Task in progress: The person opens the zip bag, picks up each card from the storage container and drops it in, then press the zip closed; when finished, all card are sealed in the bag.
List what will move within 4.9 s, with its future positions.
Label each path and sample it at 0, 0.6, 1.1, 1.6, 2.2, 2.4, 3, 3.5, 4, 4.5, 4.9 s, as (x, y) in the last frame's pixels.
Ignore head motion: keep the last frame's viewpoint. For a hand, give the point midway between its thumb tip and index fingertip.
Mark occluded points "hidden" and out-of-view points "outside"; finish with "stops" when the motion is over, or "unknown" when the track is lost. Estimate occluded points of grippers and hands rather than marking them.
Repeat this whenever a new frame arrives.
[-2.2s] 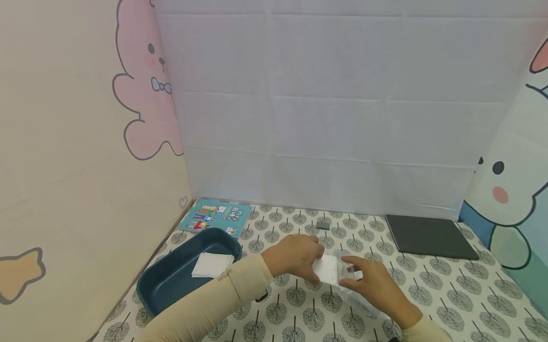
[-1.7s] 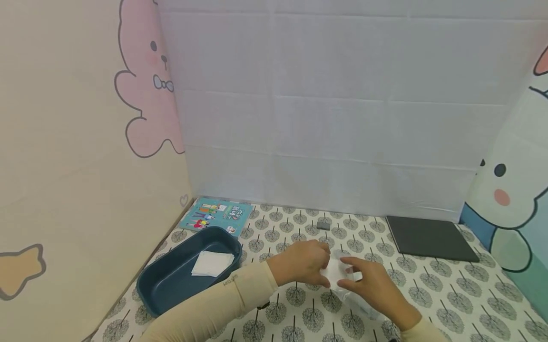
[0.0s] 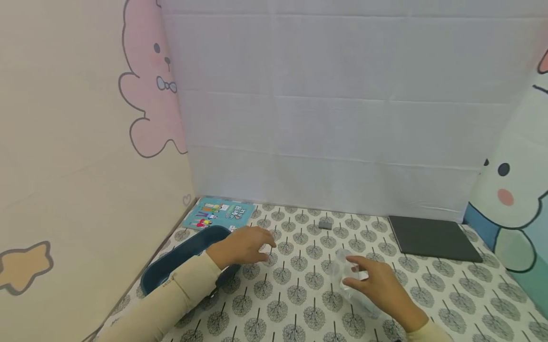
white paper card: (215, 262) (215, 262) (219, 262) (220, 262) (221, 261) (219, 257) (224, 245) (249, 242) (278, 247) (305, 259) (324, 269)
left hand: (270, 255) (219, 260) (215, 265) (214, 267) (214, 266) (212, 263) (220, 248) (246, 244) (275, 249) (301, 262) (317, 273)

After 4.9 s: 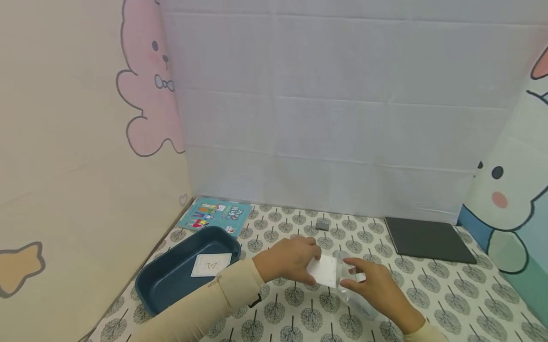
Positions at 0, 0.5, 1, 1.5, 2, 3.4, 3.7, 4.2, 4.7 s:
white paper card: (323, 270) (332, 274) (335, 275) (330, 274) (343, 278) hidden hidden hidden hidden
left hand: (315, 274) (320, 282) (329, 271) (308, 266) (317, 275) (278, 248) (226, 246) (212, 266) (209, 270)

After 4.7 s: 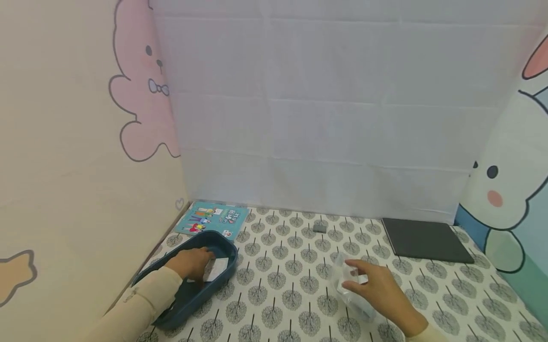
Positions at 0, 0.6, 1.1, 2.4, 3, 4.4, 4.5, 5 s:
white paper card with drawing: (214, 269) (212, 270) (212, 270) (223, 246) (260, 250) (322, 275) (324, 276) (332, 278)
left hand: (206, 275) (207, 276) (206, 276) (217, 251) (255, 253) (313, 279) (314, 280) (323, 281)

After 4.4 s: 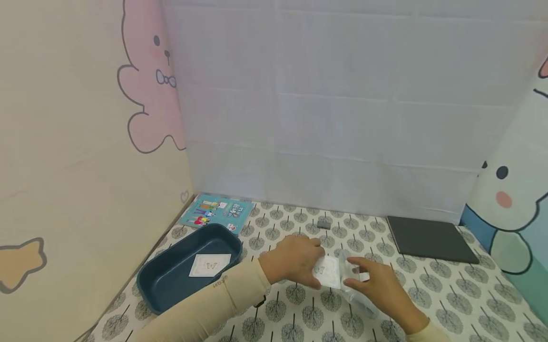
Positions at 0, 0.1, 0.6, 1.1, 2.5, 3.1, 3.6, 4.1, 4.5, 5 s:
white paper card with drawing: (327, 271) (329, 272) (337, 274) (342, 275) hidden hidden hidden hidden hidden hidden
white paper card with drawing: (210, 265) (210, 265) (210, 265) (210, 265) (210, 265) (210, 265) (216, 263) (218, 259) stops
left hand: (317, 275) (318, 276) (327, 277) (334, 283) (288, 258) (220, 256) (209, 267) (208, 264) stops

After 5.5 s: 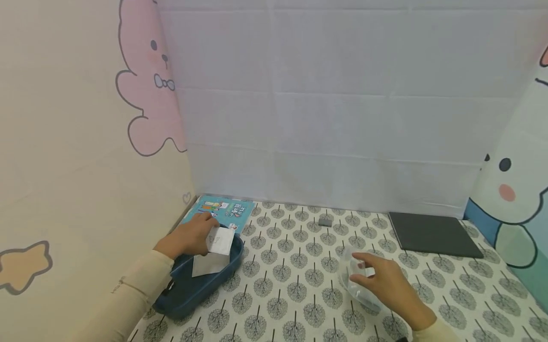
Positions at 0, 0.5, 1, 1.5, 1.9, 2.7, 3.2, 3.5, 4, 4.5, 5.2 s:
white paper card with drawing: (220, 240) (249, 235) (276, 243) (312, 257) (326, 261) (338, 269) (336, 270) (335, 269) (347, 274) hidden hidden
left hand: (212, 241) (241, 237) (269, 246) (302, 259) (314, 268) (329, 278) (322, 267) (314, 269) (328, 281) (320, 276) (220, 251)

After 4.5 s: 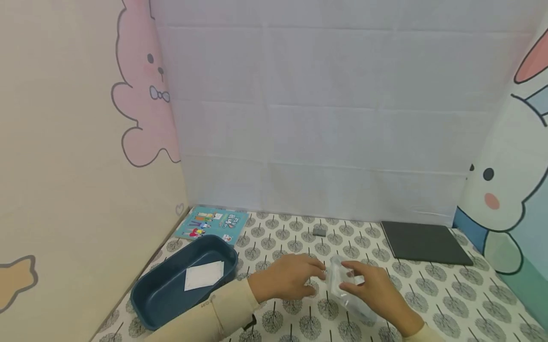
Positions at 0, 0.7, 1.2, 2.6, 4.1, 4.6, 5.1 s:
white paper card: (204, 276) (204, 276) (208, 274) (211, 274) (219, 247) (249, 246) (289, 260)
left hand: (316, 286) (214, 262) (211, 272) (205, 280) (218, 250) (245, 248) (283, 266)

